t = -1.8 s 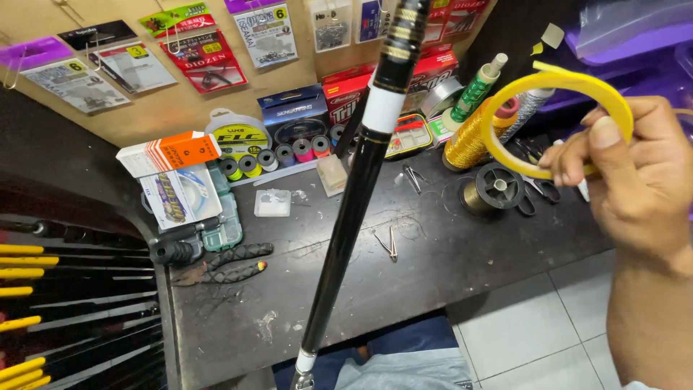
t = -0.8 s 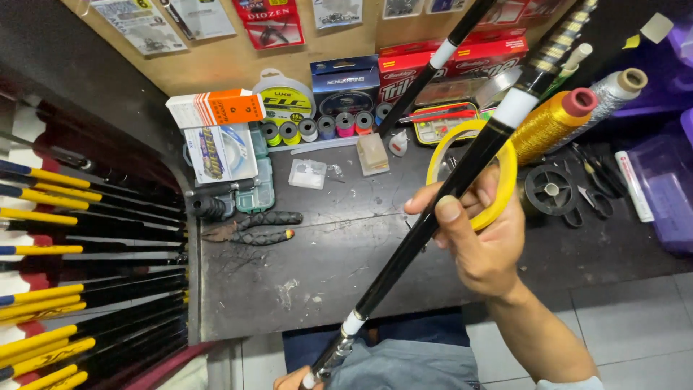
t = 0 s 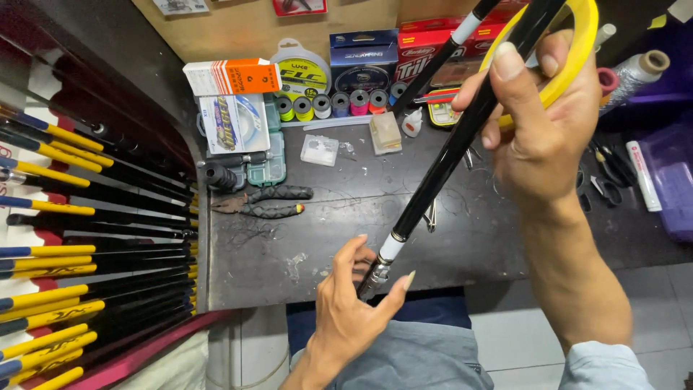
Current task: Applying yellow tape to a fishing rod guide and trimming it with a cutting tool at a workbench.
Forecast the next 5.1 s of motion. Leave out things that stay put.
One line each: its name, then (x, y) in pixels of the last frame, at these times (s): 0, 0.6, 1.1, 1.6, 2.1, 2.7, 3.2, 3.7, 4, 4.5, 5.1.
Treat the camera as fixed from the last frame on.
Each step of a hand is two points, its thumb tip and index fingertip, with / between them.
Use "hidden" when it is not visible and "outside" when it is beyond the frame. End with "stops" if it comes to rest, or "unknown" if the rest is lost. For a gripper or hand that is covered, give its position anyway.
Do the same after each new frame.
black telescopic fishing rod: (445, 163) (422, 167) (415, 161) (411, 167) (409, 161) (411, 164) (413, 163) (419, 164) (419, 163) (412, 154) (405, 150)
yellow tape roll: (538, 60) (475, 139) (450, 205) (439, 219) (430, 239) (428, 236) (430, 232) (434, 232) (436, 235) (442, 222) (451, 204)
left hand: (409, 283)/(362, 238) (390, 275)/(358, 249) (393, 267)/(359, 239) (394, 267)/(363, 245) (388, 256)/(364, 238) (393, 255)/(373, 236) (395, 253)/(380, 233) (400, 255)/(391, 234) (399, 254)/(389, 233) (384, 252)/(373, 227) (381, 247)/(371, 220)
right hand: (505, 52)/(541, 65) (508, 142)/(460, 139) (484, 196)/(459, 186) (463, 214)/(447, 202) (423, 241)/(418, 240) (403, 239)/(408, 246) (405, 236)/(411, 241) (408, 236)/(414, 243) (412, 239)/(412, 242) (447, 239)/(440, 238) (437, 219)/(450, 230)

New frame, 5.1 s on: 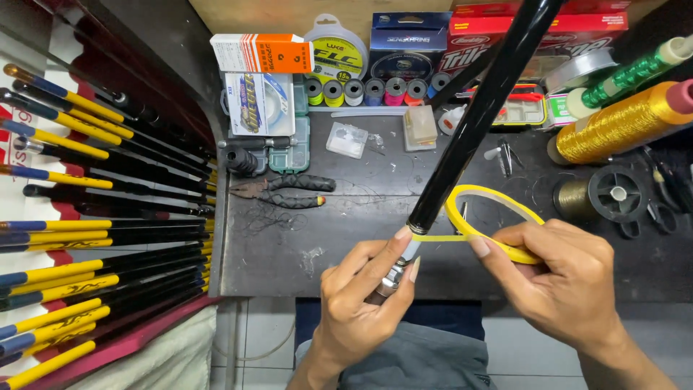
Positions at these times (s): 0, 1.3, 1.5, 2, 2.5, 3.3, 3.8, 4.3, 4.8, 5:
black telescopic fishing rod: (454, 160) (436, 160) (435, 166) (449, 168) (449, 169) (448, 175) (448, 181) (453, 192) (453, 201) (448, 209)
yellow tape roll: (497, 224) (499, 249) (502, 240) (498, 231) (495, 234) (486, 234) (483, 238) (476, 244) (470, 260) (461, 268)
left hand: (413, 264)/(408, 237) (401, 256)/(377, 259) (405, 258)/(378, 263) (424, 273)/(407, 265) (424, 270)/(398, 269) (424, 285)/(427, 270) (439, 301)/(415, 293) (436, 315)/(427, 252) (418, 291)/(426, 267) (412, 298)/(420, 272)
right hand: (479, 240)/(492, 253) (480, 269)/(499, 290) (479, 256)/(499, 278) (477, 244)/(494, 263) (473, 249)/(492, 269) (462, 251)/(483, 271) (460, 256)/(479, 279) (453, 263)/(477, 289) (451, 285)/(478, 306) (446, 297)/(466, 314)

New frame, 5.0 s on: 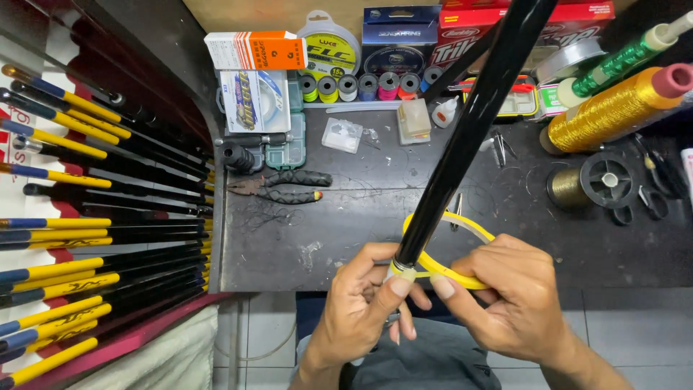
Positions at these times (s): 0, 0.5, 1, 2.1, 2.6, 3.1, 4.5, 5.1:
black telescopic fishing rod: (439, 193) (407, 214) (367, 221) (374, 198) (406, 194) (417, 192) (382, 179) (388, 176)
yellow tape roll: (453, 249) (424, 268) (388, 292) (385, 269) (406, 265) (378, 247) (419, 240) (409, 253)
black cutting snips: (659, 167) (659, 167) (659, 167) hidden (455, 274) hidden (463, 262) (450, 256)
left hand: (406, 280)/(413, 256) (399, 293)/(394, 295) (370, 300)/(369, 305) (379, 277)/(377, 278) (402, 271)/(401, 269) (405, 276)/(393, 284) (358, 259)/(367, 224) (346, 247)/(376, 223)
right hand: (438, 277)/(458, 294) (415, 293)/(419, 305) (504, 264)/(493, 249) outside (453, 281)/(480, 247) (429, 270)/(419, 259) (442, 256)/(428, 245) (432, 258)/(419, 243)

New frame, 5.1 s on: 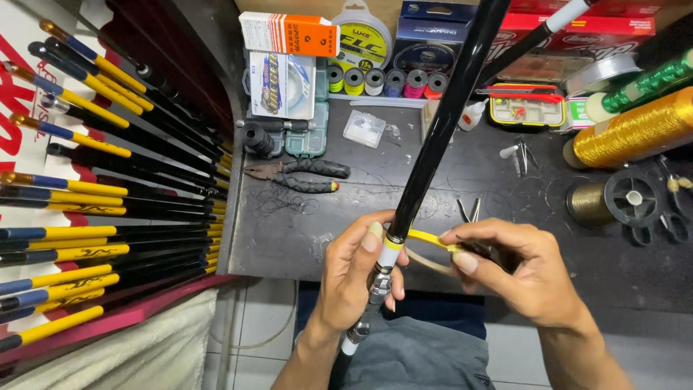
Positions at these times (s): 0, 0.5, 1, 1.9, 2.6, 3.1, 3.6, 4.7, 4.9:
yellow tape roll: (435, 250) (437, 242) (454, 240) (453, 242) (453, 239) (452, 235) (453, 236) (444, 240) (443, 239)
black cutting snips: (489, 253) (467, 228) (457, 225) (456, 228) (454, 223) (453, 219) (452, 221) (465, 238) (469, 252)
left hand: (375, 237)/(404, 217) (376, 229)/(404, 213) (381, 227)/(413, 214) (387, 229)/(413, 215) (388, 227)/(414, 215) (390, 224)/(413, 212) (393, 224)/(415, 214) (397, 229)/(415, 220) (401, 230)/(417, 219)
right hand: (459, 257)/(446, 241) (433, 240)/(429, 240) (426, 238)/(421, 241) (423, 238)/(419, 237) (425, 235)/(416, 237) (425, 230)/(416, 233) (421, 234)/(415, 233) (443, 245)/(422, 232) (439, 258)/(424, 228)

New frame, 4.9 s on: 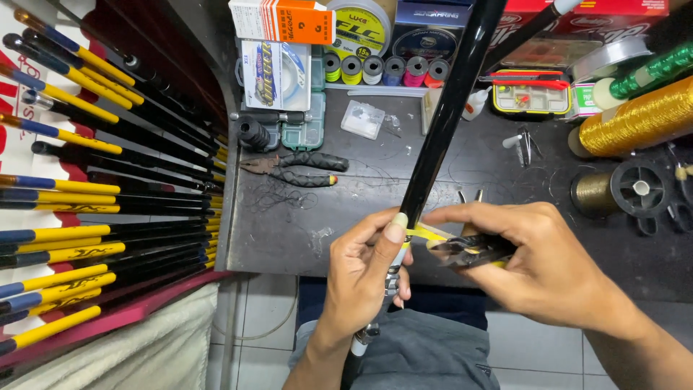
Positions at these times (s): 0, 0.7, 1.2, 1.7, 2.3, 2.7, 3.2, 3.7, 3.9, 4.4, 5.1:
black telescopic fishing rod: (430, 163) (432, 167) (435, 173) (433, 174) (440, 177) (433, 168) (444, 177) (437, 170) (447, 175) (438, 177) (444, 181)
yellow tape roll: (444, 237) (486, 224) (489, 224) (490, 230) (483, 229) (481, 238) (474, 226) (481, 229) (478, 225) (471, 234) (464, 230)
black cutting snips: (471, 250) (518, 264) (521, 266) (523, 273) (516, 270) (513, 286) (506, 270) (516, 279) (512, 269) (502, 288) (491, 275)
left hand: (400, 229)/(417, 216) (399, 232)/(421, 228) (395, 233)/(431, 229) (427, 268)/(405, 245) (432, 276)/(420, 237) (421, 261)/(399, 220) (423, 273)/(414, 229) (424, 257)/(404, 215) (428, 268)/(412, 223) (421, 270)/(404, 221) (426, 280)/(417, 224)
right hand: (440, 257)/(424, 226) (468, 249)/(510, 270) (474, 249)/(505, 271) (474, 255)/(508, 278) (469, 251)/(505, 276) (466, 261)/(502, 291) (458, 251)/(498, 275) (468, 253)/(501, 280) (461, 250)/(495, 275) (457, 258)/(494, 287) (449, 251)/(484, 279)

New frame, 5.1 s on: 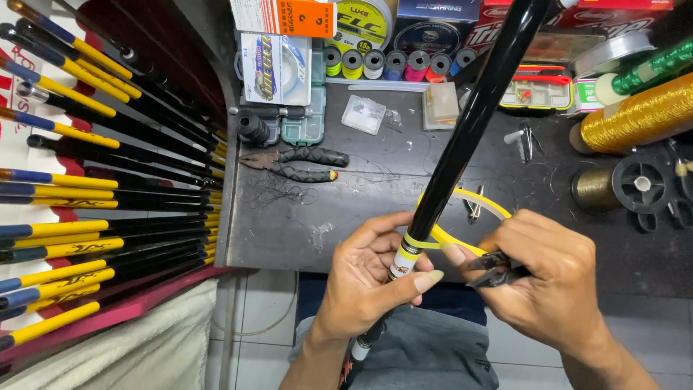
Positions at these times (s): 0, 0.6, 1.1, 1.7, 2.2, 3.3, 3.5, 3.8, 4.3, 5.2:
black telescopic fishing rod: (447, 175) (452, 181) (457, 183) (447, 180) (458, 185) (461, 184) (460, 183) (461, 183) (452, 187) (449, 184)
yellow tape roll: (467, 224) (467, 228) (458, 231) (460, 238) (455, 236) (443, 231) (444, 229) (445, 232) (462, 248) hidden
black cutting snips: (494, 270) (494, 272) (491, 284) (492, 292) (491, 290) (486, 264) (486, 262) (485, 267) (513, 301) (446, 247)
left hand: (428, 274)/(419, 219) (422, 272)/(429, 224) (400, 262)/(426, 235) (401, 250)/(418, 232) (406, 260)/(417, 248) (416, 248)/(427, 247) (419, 252)/(426, 244) (418, 252)/(428, 245) (446, 268)/(433, 259) (442, 261)/(431, 258)
right hand: (452, 246)/(487, 274) (454, 248)/(485, 270) (450, 254)/(478, 277) (448, 261)/(477, 283) (443, 262)/(469, 279) (434, 250)/(474, 268) (440, 247)/(478, 265) (434, 251)/(476, 269) (469, 272)/(475, 277) (444, 265)/(505, 260)

